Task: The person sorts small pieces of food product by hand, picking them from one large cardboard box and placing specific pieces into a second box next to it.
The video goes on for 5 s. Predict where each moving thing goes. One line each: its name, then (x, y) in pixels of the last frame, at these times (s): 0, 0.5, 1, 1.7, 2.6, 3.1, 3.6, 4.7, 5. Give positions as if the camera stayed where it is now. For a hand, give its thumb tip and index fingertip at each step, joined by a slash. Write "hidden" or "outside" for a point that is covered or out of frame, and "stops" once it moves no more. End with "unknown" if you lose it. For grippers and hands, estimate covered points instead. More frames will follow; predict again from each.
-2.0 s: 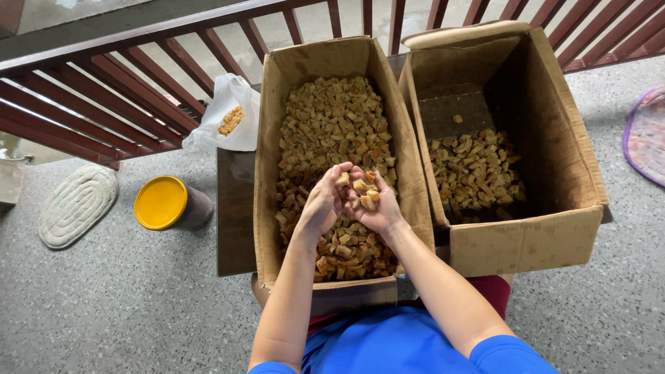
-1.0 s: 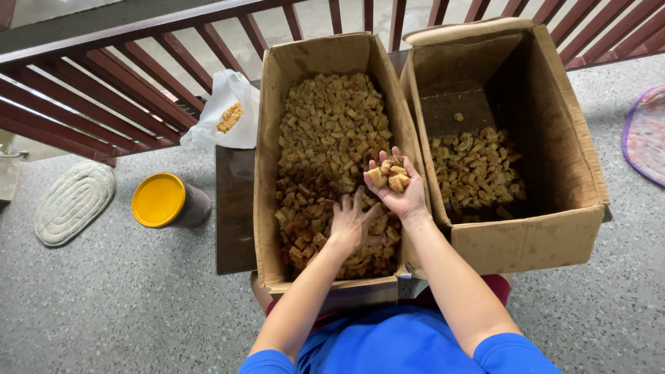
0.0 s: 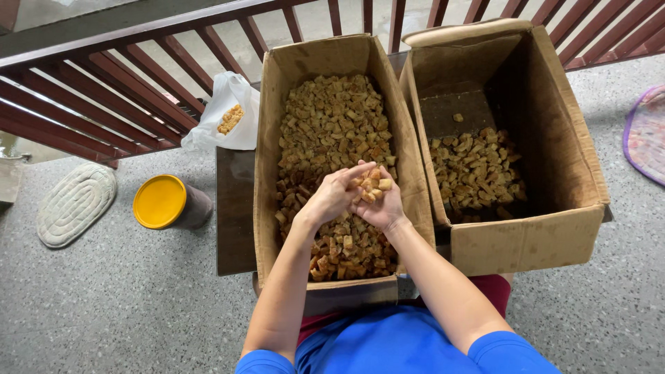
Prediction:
handful of golden food pieces: (372, 187) (370, 188) (376, 193) (372, 187) (374, 184) (371, 189) (371, 186) (371, 191) (370, 200)
left hand: (362, 187)/(371, 163) (358, 171)/(359, 160) (371, 160)/(374, 158) (321, 161)/(329, 158) (339, 181)/(343, 166) (360, 177)/(365, 161) (339, 172)/(348, 154) (367, 177)/(374, 160) (370, 176)/(367, 174)

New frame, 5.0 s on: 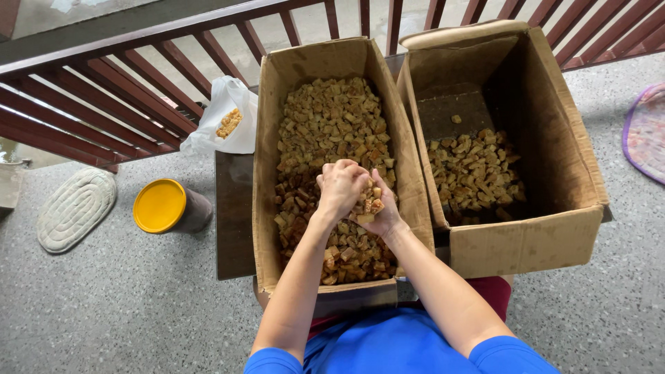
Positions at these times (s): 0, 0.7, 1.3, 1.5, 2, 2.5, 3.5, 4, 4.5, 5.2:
handful of golden food pieces: (368, 202) (394, 167) hidden hidden hidden hidden hidden hidden hidden hidden
left hand: (367, 177)/(365, 175) (319, 172)/(325, 168) (335, 186)/(307, 172) (319, 183)/(289, 171) (324, 190)/(294, 171) (352, 219)/(326, 193) (339, 186)/(342, 176) (363, 179)/(359, 164) (351, 178)/(350, 177) (358, 202)/(356, 190)
right hand: (375, 168)/(346, 169) (416, 139)/(398, 141) (532, 123)/(514, 125) (505, 110)/(498, 112) (360, 199)/(365, 175) (352, 215)/(359, 187) (387, 167)/(359, 166) (383, 173)/(354, 171) (386, 172)/(361, 167) (391, 170)/(366, 162)

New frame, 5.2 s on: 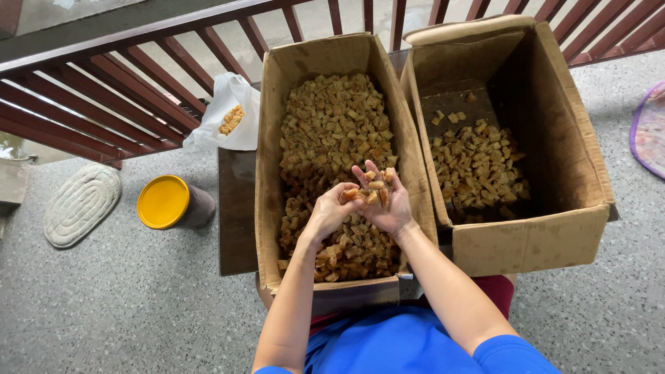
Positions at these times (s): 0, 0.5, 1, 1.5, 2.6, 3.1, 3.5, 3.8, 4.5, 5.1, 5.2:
handful of golden food pieces: (374, 188) (372, 191) (372, 191) (370, 192) (373, 191) (374, 192) (380, 187) (390, 173) (374, 185) (371, 192) (368, 191)
left hand: (360, 200)/(358, 188) (342, 178)/(349, 179) (347, 182)/(344, 178) (353, 183)/(351, 178) (333, 179)/(331, 158) (357, 161)/(359, 159) (343, 166)/(345, 158) (361, 197)/(350, 177) (309, 185)/(318, 177) (370, 178)/(363, 158) (356, 167)/(352, 156)
right hand: (393, 169)/(368, 161) (394, 170)/(368, 164) (388, 171)/(363, 171) (386, 173)/(364, 169) (389, 173)/(367, 167) (390, 175)/(367, 170) (392, 167)/(377, 165) (404, 153)/(393, 147) (389, 166)/(373, 158) (384, 168)/(360, 167) (385, 169)/(362, 166)

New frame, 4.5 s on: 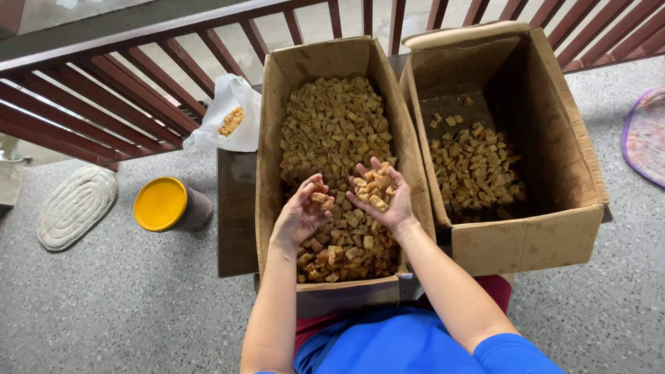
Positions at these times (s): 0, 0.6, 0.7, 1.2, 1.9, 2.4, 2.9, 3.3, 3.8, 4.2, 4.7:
handful of golden food pieces: (374, 186) (371, 193) (368, 192) (369, 192) (369, 193) (464, 145) hidden hidden hidden hidden hidden
left hand: (310, 185)/(318, 178) (370, 178)/(363, 159) (356, 167)/(352, 157) (347, 172)/(353, 155) (338, 166)/(340, 155) (329, 195)/(319, 184) (339, 244)/(306, 200) (342, 271)/(313, 222) (343, 197)/(325, 171) (335, 262)/(311, 212) (306, 213)/(295, 179)
right hand: (389, 167)/(373, 159) (384, 169)/(360, 168) (384, 170)/(362, 167) (384, 173)/(359, 167) (386, 173)/(364, 165) (491, 122)/(469, 124) (479, 135)/(500, 120) (367, 249)/(356, 197) (355, 205)/(353, 174) (370, 262)/(348, 208) (371, 191)/(360, 161)

